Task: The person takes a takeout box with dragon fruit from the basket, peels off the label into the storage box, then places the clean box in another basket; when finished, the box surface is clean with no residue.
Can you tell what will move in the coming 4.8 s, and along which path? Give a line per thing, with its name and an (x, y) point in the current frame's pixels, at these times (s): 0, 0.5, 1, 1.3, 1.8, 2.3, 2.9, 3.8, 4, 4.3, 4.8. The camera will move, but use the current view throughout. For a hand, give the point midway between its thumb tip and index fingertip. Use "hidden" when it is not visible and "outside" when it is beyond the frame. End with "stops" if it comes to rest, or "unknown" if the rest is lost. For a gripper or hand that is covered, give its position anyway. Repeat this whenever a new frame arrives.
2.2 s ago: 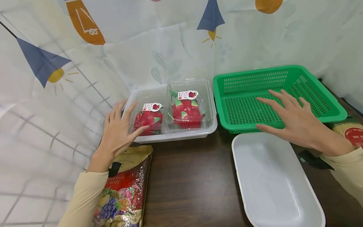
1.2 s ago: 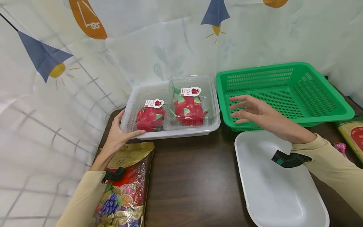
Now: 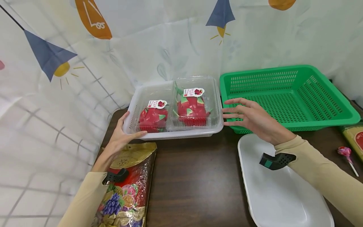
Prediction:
clear plastic box with dragon fruit: (195, 103) (193, 102) (194, 102) (193, 102) (190, 100) (188, 99) (188, 100) (188, 99) (189, 99) (191, 97) (195, 95)
white and red dragon fruit label sticker: (194, 93) (188, 91) (188, 92) (188, 91) (182, 88) (181, 87) (182, 87) (181, 86) (183, 86) (185, 85) (187, 81)
right hand: (222, 105) (220, 101) (215, 111) (213, 111) (208, 103) (204, 98) (196, 95) (191, 90) (193, 89) (199, 86) (214, 79)

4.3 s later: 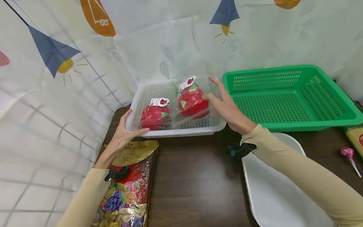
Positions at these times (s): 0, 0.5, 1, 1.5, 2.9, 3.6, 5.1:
clear plastic box with dragon fruit: (193, 96) (197, 93) (197, 107) (202, 148) (204, 178) (200, 170) (205, 167)
white and red dragon fruit label sticker: (187, 83) (190, 79) (186, 88) (190, 135) (194, 168) (192, 164) (199, 161)
left hand: (130, 118) (130, 118) (130, 119) (128, 119) (163, 151) (157, 151) (167, 150)
right hand: (202, 85) (216, 78) (228, 79) (231, 111) (224, 136) (224, 141) (232, 147)

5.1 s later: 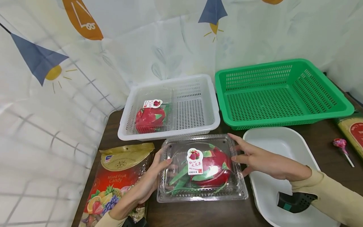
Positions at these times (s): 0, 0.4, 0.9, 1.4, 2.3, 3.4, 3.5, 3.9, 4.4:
left hand: (162, 152) (161, 151) (160, 149) (160, 147) (157, 155) (182, 161) stops
right hand: (227, 145) (225, 144) (223, 140) (223, 139) (224, 137) (188, 154) (186, 154) (183, 154) (183, 151)

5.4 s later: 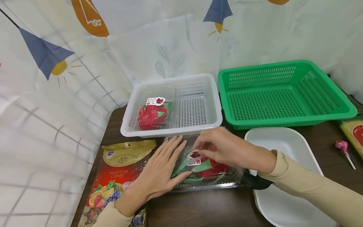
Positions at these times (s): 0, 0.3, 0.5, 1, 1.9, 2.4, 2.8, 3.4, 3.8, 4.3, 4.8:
white and red dragon fruit label sticker: (194, 158) (195, 160) (197, 159) (232, 145) (270, 176) (261, 176) stops
right hand: (190, 156) (191, 159) (195, 157) (233, 145) (266, 173) (255, 175) (255, 174) (254, 168) (254, 164) (255, 144) (236, 141)

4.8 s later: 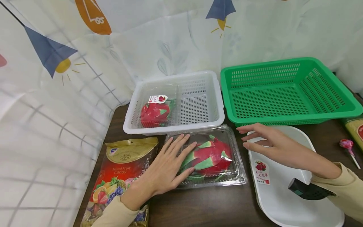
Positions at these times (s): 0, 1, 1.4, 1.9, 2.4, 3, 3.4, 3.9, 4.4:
clear plastic box with dragon fruit: (206, 156) (206, 156) (206, 156) (203, 157) (203, 157) (206, 161) (209, 155) (212, 144) (217, 150)
left hand: (190, 157) (181, 156) (163, 148) (163, 148) (163, 147) (163, 149) (161, 143) (161, 135) (161, 132)
right hand: (238, 139) (229, 148) (229, 148) (229, 147) (227, 146) (232, 147) (242, 137) (249, 122) (258, 103)

